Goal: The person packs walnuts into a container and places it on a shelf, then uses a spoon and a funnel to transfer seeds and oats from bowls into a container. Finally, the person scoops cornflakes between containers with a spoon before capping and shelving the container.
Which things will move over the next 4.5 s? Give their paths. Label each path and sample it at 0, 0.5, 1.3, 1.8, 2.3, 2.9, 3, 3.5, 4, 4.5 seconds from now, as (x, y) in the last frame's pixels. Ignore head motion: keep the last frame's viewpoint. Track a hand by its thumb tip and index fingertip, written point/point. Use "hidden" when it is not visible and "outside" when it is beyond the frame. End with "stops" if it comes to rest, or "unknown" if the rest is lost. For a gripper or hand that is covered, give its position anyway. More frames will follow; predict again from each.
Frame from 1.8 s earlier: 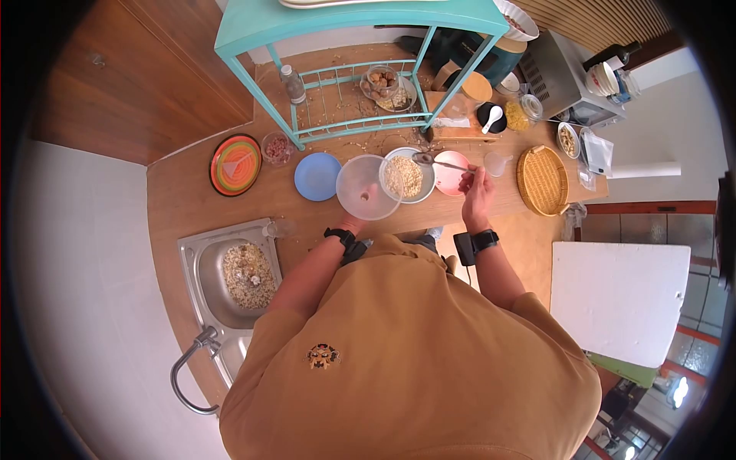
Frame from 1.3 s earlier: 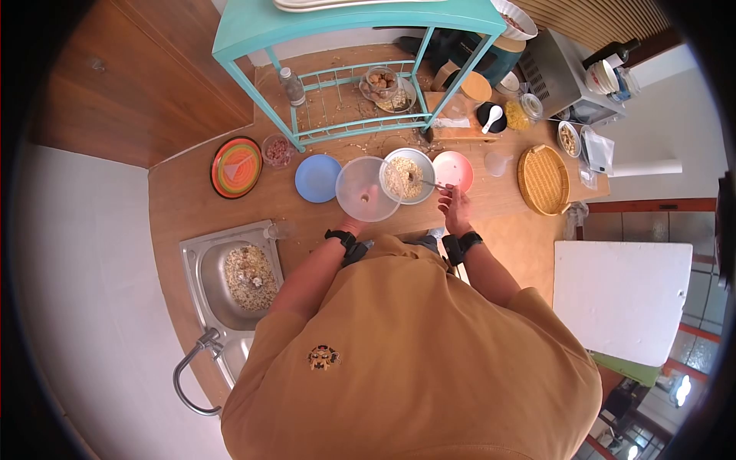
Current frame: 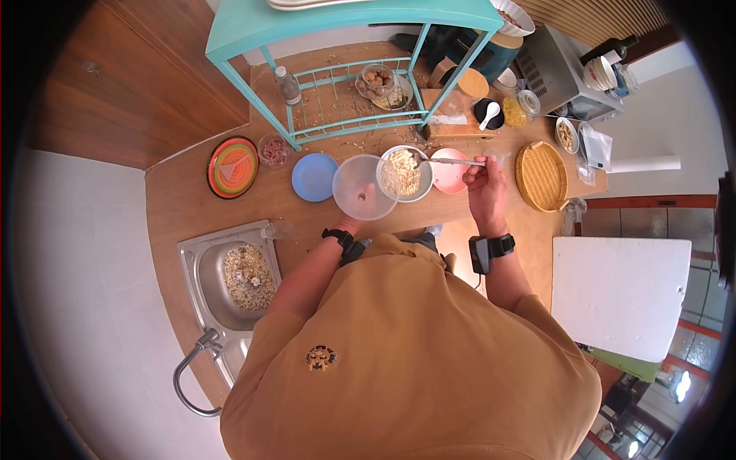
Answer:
metal spoon: (443, 160) (406, 174) (427, 179) (433, 177) (447, 168) (418, 173) (410, 174) (444, 149) (445, 173) (433, 182)
large translucent funnel: hidden hidden (365, 188) (364, 189) (365, 187) (365, 187) (364, 187) (364, 187) (358, 189) (345, 185)
right hand: (495, 158)/(478, 161) (462, 179)/(445, 180) (459, 183)/(449, 184) (467, 180)/(456, 180) (487, 173)/(475, 173) (468, 164)/(450, 167) (462, 169)/(444, 172) (497, 159)/(481, 157) (472, 177)/(461, 176) (456, 183)/(445, 184)

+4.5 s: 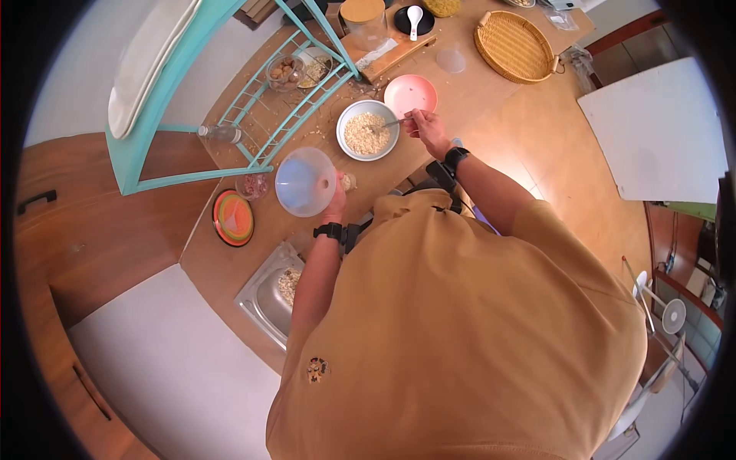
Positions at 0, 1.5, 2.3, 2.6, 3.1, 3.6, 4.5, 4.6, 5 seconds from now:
metal spoon: (392, 123) (390, 116) (326, 141) (304, 166) (389, 103) (382, 125) (344, 118) (333, 134) (350, 103)
large translucent funnel: (309, 182) (314, 179) (324, 171) (324, 172) (319, 176) stops
right hand: (415, 109)/(406, 117) (424, 99)/(414, 107) (368, 95)/(356, 111) (344, 146)/(338, 150) (417, 88)/(407, 94) (410, 108)/(401, 115) (388, 78)/(373, 94) (370, 97)/(359, 112) (388, 93)/(380, 101)

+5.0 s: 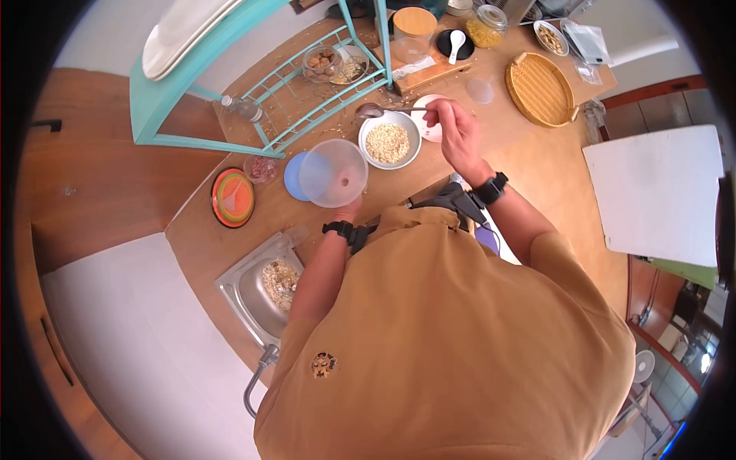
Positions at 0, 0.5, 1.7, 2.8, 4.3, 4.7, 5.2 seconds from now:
metal spoon: (398, 109) (426, 132) (397, 139) stops
large translucent funnel: (335, 175) (309, 182) (295, 214) (491, 112) (483, 122) stops
small clear bottle with oats: hidden (367, 185) (349, 181) stops
left hand: (355, 177)/(356, 177) (351, 170)/(358, 178) (310, 206)/(312, 209) (429, 176)/(413, 167) (354, 181)/(328, 163) (332, 170)/(332, 164) (339, 177)/(341, 176)
right hand: (438, 110)/(426, 114) (442, 126)/(434, 130) (433, 156)/(431, 160) (517, 115)/(509, 128) (412, 142)/(411, 140) (355, 192)/(351, 173) (349, 196)/(348, 175)

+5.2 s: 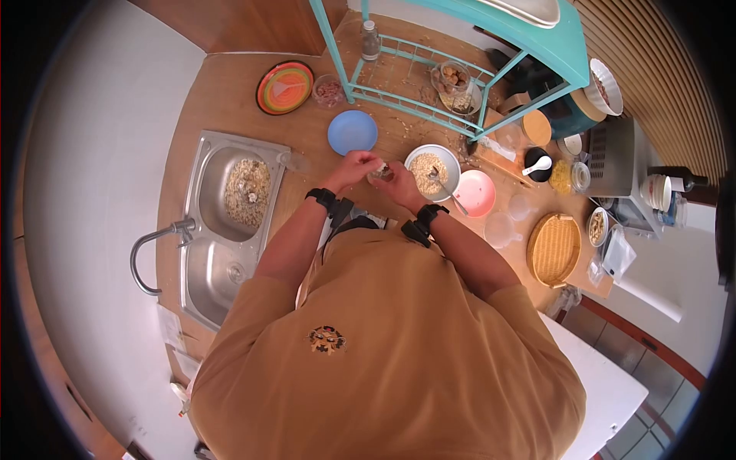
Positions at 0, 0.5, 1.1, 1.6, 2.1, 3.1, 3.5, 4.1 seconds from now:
small clear bottle with oats: (381, 172) (380, 177) (377, 178) (378, 179) (378, 179) (384, 156) (401, 66) (363, 63)
white bottle cap: hidden (377, 171) (376, 172) (377, 173) (377, 173) (387, 147) (421, 50) (366, 47)
left hand: (381, 163)/(381, 163) (378, 172)/(376, 168) (377, 171)/(373, 166) (377, 171)/(375, 163) (377, 171)/(378, 166) (340, 174)/(342, 175) (310, 219)/(311, 222) (315, 265)/(316, 266)
right hand: (372, 182)/(385, 168) (374, 181)/(383, 167) (383, 167)/(383, 170) (378, 162)/(380, 169) (375, 163)/(376, 168) (380, 157)/(387, 144) (396, 58)/(410, 52) (350, 56)/(364, 48)

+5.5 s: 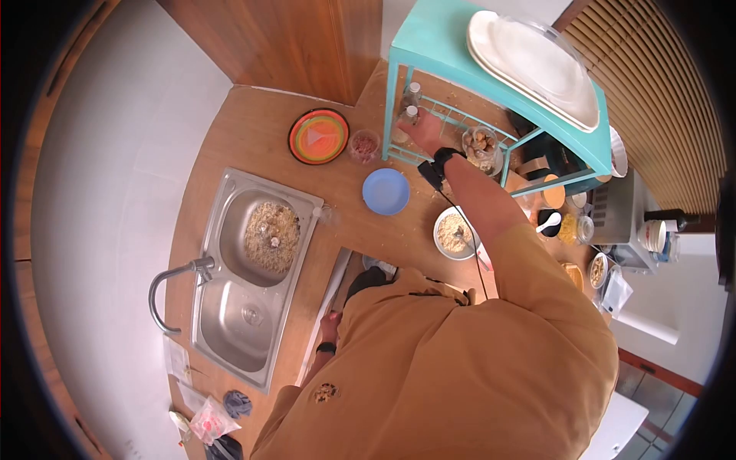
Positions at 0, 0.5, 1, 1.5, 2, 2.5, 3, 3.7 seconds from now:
large translucent funnel: (517, 282) (517, 282) (517, 282) (521, 284) (541, 293) (512, 237) (407, 228) (417, 215)
small empty clear bottle: (325, 215) (325, 215) (330, 219) (398, 235) (411, 232) (416, 229) (432, 232) hidden
left hand: (340, 313)/(341, 316) (327, 249)/(316, 238) (344, 224)/(339, 213) (418, 246)/(422, 235) (428, 241)/(432, 232) (431, 244)/(433, 223) (450, 248)/(451, 242) (437, 224)/(435, 221)
right hand: (399, 124)/(414, 113) (438, 211)/(446, 203) (495, 295)/(498, 297) (531, 285)/(535, 287) (554, 302)/(550, 304) (532, 263)/(525, 257) (450, 255)/(438, 256) (492, 267)/(494, 267)

